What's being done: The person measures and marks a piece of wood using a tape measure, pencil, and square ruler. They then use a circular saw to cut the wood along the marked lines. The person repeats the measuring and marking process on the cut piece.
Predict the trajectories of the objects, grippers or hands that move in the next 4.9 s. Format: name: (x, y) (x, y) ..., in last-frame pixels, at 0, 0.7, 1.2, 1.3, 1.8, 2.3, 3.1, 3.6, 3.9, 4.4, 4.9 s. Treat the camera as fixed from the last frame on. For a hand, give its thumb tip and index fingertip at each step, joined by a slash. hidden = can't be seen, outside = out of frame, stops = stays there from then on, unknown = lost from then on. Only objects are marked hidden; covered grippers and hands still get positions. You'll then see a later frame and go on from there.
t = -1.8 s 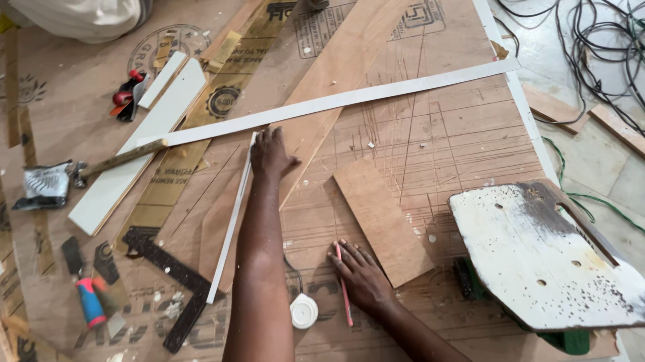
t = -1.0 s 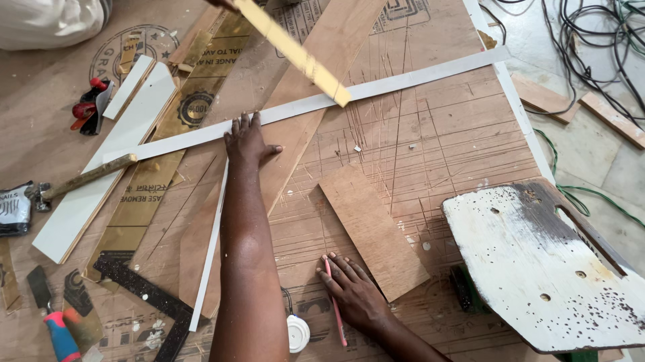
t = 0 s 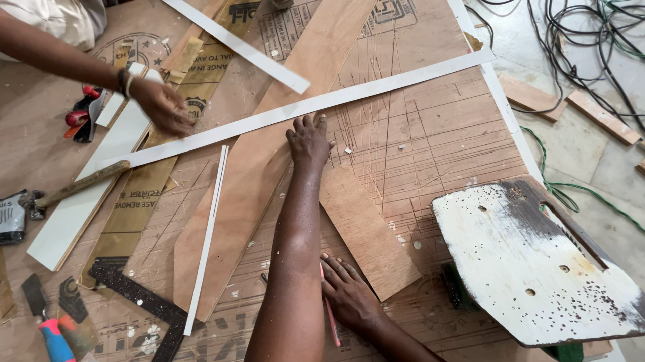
short rectangular plywood piece: (368, 232) (368, 232) (368, 232) (368, 232) (368, 232) (368, 232) (363, 225) (371, 249) (375, 255) (371, 271) (371, 271)
pink pencil: (330, 310) (330, 310) (330, 310) (325, 306) (324, 298) (308, 313) (279, 326) stops
round white tape measure: (289, 338) (289, 338) (289, 338) (287, 334) (239, 337) (227, 339) stops
narrow white strip with gold backing: (208, 240) (208, 240) (208, 240) (208, 240) (208, 240) (208, 240) (233, 211) (334, 185) (348, 205) (348, 194) (328, 207)
left hand: (335, 145)/(321, 115) (322, 163)/(317, 148) (299, 294)/(280, 264) (302, 334)/(279, 301) (252, 351)/(237, 329) (238, 348)/(219, 328) (247, 288)/(241, 285) (358, 281)/(350, 274) (368, 292)/(364, 282) (366, 297)/(363, 282) (352, 281)/(348, 268)
right hand: (323, 291)/(316, 269) (325, 291)/(313, 269) (321, 296)/(311, 273) (320, 297)/(311, 275) (327, 290)/(316, 268) (310, 320)/(308, 282) (366, 279)/(398, 238) (371, 304)/(399, 277) (401, 280)/(403, 272) (395, 279)/(392, 268) (373, 256)/(373, 254)

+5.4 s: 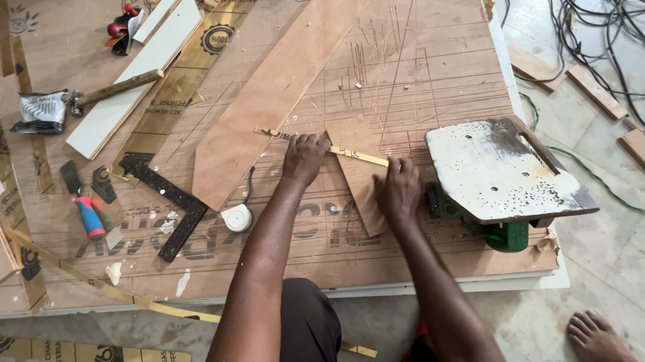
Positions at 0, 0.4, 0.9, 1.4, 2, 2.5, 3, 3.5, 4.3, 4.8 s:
short rectangular plywood piece: (362, 175) (361, 170) (361, 175) (361, 177) (357, 185) (357, 193) (362, 192) (366, 194) (368, 150) (358, 141)
narrow white strip with gold backing: (324, 148) (347, 149) (361, 157) (363, 158) (366, 161) (366, 161) (366, 161) (366, 161) (380, 123) (390, 143)
black try square: (178, 196) (178, 196) (178, 196) (178, 196) (178, 196) (184, 207) (168, 198) (396, 212) (415, 208) (398, 185)
left hand: (319, 147)/(325, 144) (335, 158)/(332, 153) (356, 162)/(354, 157) (359, 164)/(358, 159) (277, 216)/(264, 198) (204, 242)/(185, 231) (196, 235)/(179, 228) (387, 257)/(378, 232) (367, 192)/(355, 131) (362, 182)/(363, 156)
right hand: (375, 178)/(393, 160) (352, 206)/(385, 183) (346, 215)/(376, 190) (345, 220)/(373, 193) (347, 224)/(377, 197) (355, 234)/(377, 201) (382, 258)/(393, 223) (405, 237)/(389, 238) (417, 238)/(409, 236) (402, 217)/(396, 211)

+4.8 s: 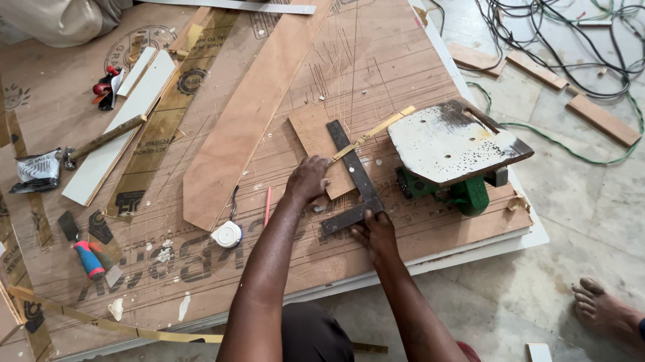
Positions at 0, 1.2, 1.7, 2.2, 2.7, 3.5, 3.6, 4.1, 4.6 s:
short rectangular plywood piece: (322, 150) (321, 142) (303, 161) (307, 160) (307, 160) (307, 160) (307, 160) (308, 168) (265, 212)
narrow white strip with gold backing: (351, 147) (342, 143) (316, 165) (303, 174) (247, 183) (147, 198) stops
black try square: (363, 183) (384, 209) (362, 201) (346, 198) (286, 194) (248, 179) stops
left hand: (331, 185)/(329, 162) (339, 190)/(323, 156) (307, 214)/(293, 182) (293, 214)/(288, 192) (167, 228)/(157, 215) (312, 141)/(287, 123) (305, 125)/(285, 107) (334, 136)/(327, 116) (286, 160)/(281, 142)
right hand: (369, 210)/(365, 207) (374, 238)/(375, 236) (366, 234)/(366, 226) (355, 230)/(352, 225) (308, 219)/(304, 219) (347, 194)/(352, 181) (348, 195)/(354, 180) (350, 194)/(355, 178) (457, 203)/(485, 207)

